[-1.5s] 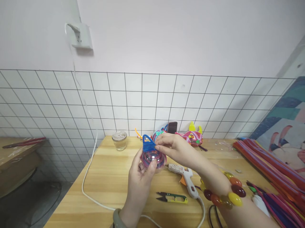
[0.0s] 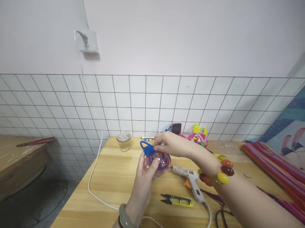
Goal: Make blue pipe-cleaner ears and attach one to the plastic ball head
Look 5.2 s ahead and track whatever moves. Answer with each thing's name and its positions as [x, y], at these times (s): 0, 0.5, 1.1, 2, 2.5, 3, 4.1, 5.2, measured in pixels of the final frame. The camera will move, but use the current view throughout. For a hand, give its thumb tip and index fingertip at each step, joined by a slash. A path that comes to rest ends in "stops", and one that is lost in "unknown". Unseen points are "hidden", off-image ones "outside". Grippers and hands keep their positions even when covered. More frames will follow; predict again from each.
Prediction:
clear plastic ball head wrapped in pipe cleaners: [159, 162] [159, 163] [158, 162] [157, 160] [155, 160] [155, 158] [157, 160] [153, 162]
left hand: [157, 158]/[150, 146] [157, 157]/[153, 147] [156, 158]/[152, 147] [147, 154]/[150, 146] [146, 154]/[148, 146] [145, 154]/[146, 144] [148, 154]/[150, 146] [145, 155]/[149, 148]
right hand: [156, 148]/[158, 154] [155, 149]/[156, 154] [154, 148]/[154, 154] [153, 149]/[154, 155] [153, 147]/[151, 154] [160, 150]/[154, 145] [154, 149]/[152, 152] [150, 149]/[147, 153]

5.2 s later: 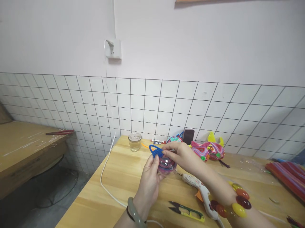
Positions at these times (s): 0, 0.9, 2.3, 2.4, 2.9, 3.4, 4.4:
clear plastic ball head wrapped in pipe cleaners: [166, 164] [165, 161] [164, 160] [164, 160] [180, 172] [184, 178] [185, 177]
blue pipe-cleaner ear: [156, 151] [154, 150] [154, 150] [154, 149] [168, 157] [177, 162] [179, 161]
left hand: [159, 156]/[162, 150] [157, 155]/[160, 152] [161, 155]/[159, 151] [160, 155]/[159, 151] [171, 161]/[175, 159] [180, 167]/[181, 162] [178, 167]/[180, 160]
right hand: [164, 151]/[161, 155] [202, 187]/[194, 181] outside [235, 221]/[225, 218] [183, 184]/[185, 160] [185, 190]/[182, 164] [188, 185]/[183, 162]

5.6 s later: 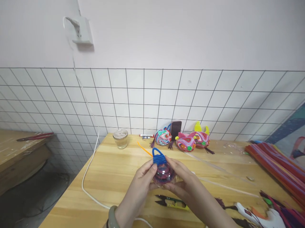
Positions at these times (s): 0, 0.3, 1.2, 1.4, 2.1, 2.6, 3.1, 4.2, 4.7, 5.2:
clear plastic ball head wrapped in pipe cleaners: [164, 174] [164, 173] [169, 178] [169, 179] [170, 180] stops
blue pipe-cleaner ear: [159, 157] [158, 157] [165, 163] [165, 163] [167, 165] stops
left hand: [157, 164]/[162, 158] [158, 165]/[162, 158] [162, 170]/[168, 161] [163, 170]/[167, 160] [165, 171]/[171, 163] stops
right hand: [167, 184]/[163, 159] [167, 183]/[163, 158] [175, 168]/[173, 172] [176, 169]/[171, 167] [176, 170]/[172, 169] [175, 170]/[171, 171] stops

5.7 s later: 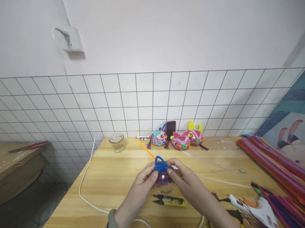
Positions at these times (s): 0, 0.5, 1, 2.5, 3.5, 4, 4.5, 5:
clear plastic ball head wrapped in pipe cleaners: [163, 180] [163, 179] [163, 180] [158, 173] [165, 185] [163, 180] [158, 170] [157, 170]
blue pipe-cleaner ear: [161, 165] [160, 164] [160, 165] [145, 161] [159, 169] [153, 164] [143, 158] [145, 158]
left hand: [158, 172]/[162, 161] [158, 171]/[163, 161] [158, 171]/[162, 160] [151, 165]/[155, 160] [163, 174]/[168, 167] [157, 168]/[161, 163] [148, 162]/[153, 157] [149, 164]/[154, 159]
right hand: [168, 170]/[165, 171] [168, 170]/[165, 170] [168, 170]/[164, 172] [161, 184]/[157, 160] [167, 170]/[162, 172] [167, 166]/[162, 162] [159, 179]/[159, 158] [162, 174]/[158, 158]

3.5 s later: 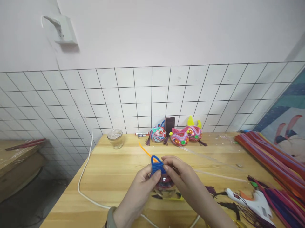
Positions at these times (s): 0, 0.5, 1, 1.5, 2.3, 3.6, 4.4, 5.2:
clear plastic ball head wrapped in pipe cleaners: [163, 181] [162, 177] [156, 166] [156, 167] [155, 169] [155, 169] [126, 152] [142, 162]
blue pipe-cleaner ear: [158, 165] [152, 160] [142, 155] [143, 154] [138, 162] [136, 163] [107, 151] [123, 157]
left hand: [162, 171]/[167, 163] [155, 164]/[160, 160] [147, 159]/[151, 154] [147, 160]/[152, 155] [148, 162]/[152, 158] [146, 162]/[150, 158] [117, 148]/[116, 144] [132, 155]/[133, 150]
right hand: [165, 167]/[160, 168] [166, 162]/[160, 158] [157, 175]/[157, 154] [160, 170]/[157, 154] [158, 179]/[155, 157] [159, 180]/[155, 156] [196, 165]/[189, 155] [184, 179]/[181, 170]

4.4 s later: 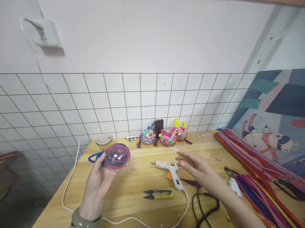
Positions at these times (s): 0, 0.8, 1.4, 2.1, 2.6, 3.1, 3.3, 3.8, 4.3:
clear plastic ball head wrapped in pipe cleaners: [117, 156] [133, 164] [145, 169] [150, 166] [147, 165] [148, 164] [148, 164] [136, 160] [131, 157]
blue pipe-cleaner ear: [97, 157] [114, 161] [128, 165] [140, 152] [138, 153] [136, 155] [132, 160] [119, 162] [115, 159]
left hand: [107, 153]/[107, 149] [123, 159]/[124, 154] [139, 165]/[141, 160] [140, 165]/[143, 153] [138, 162]/[141, 154] [136, 163]/[138, 155] [140, 168]/[138, 153] [135, 165]/[128, 149] [131, 161]/[124, 147]
right hand: [181, 161]/[176, 153] [172, 176]/[170, 169] [148, 181]/[148, 157] [157, 163]/[150, 152] [153, 168]/[152, 153] [150, 172]/[154, 153] [149, 178]/[153, 154] [172, 163]/[168, 157] [174, 178]/[180, 183]

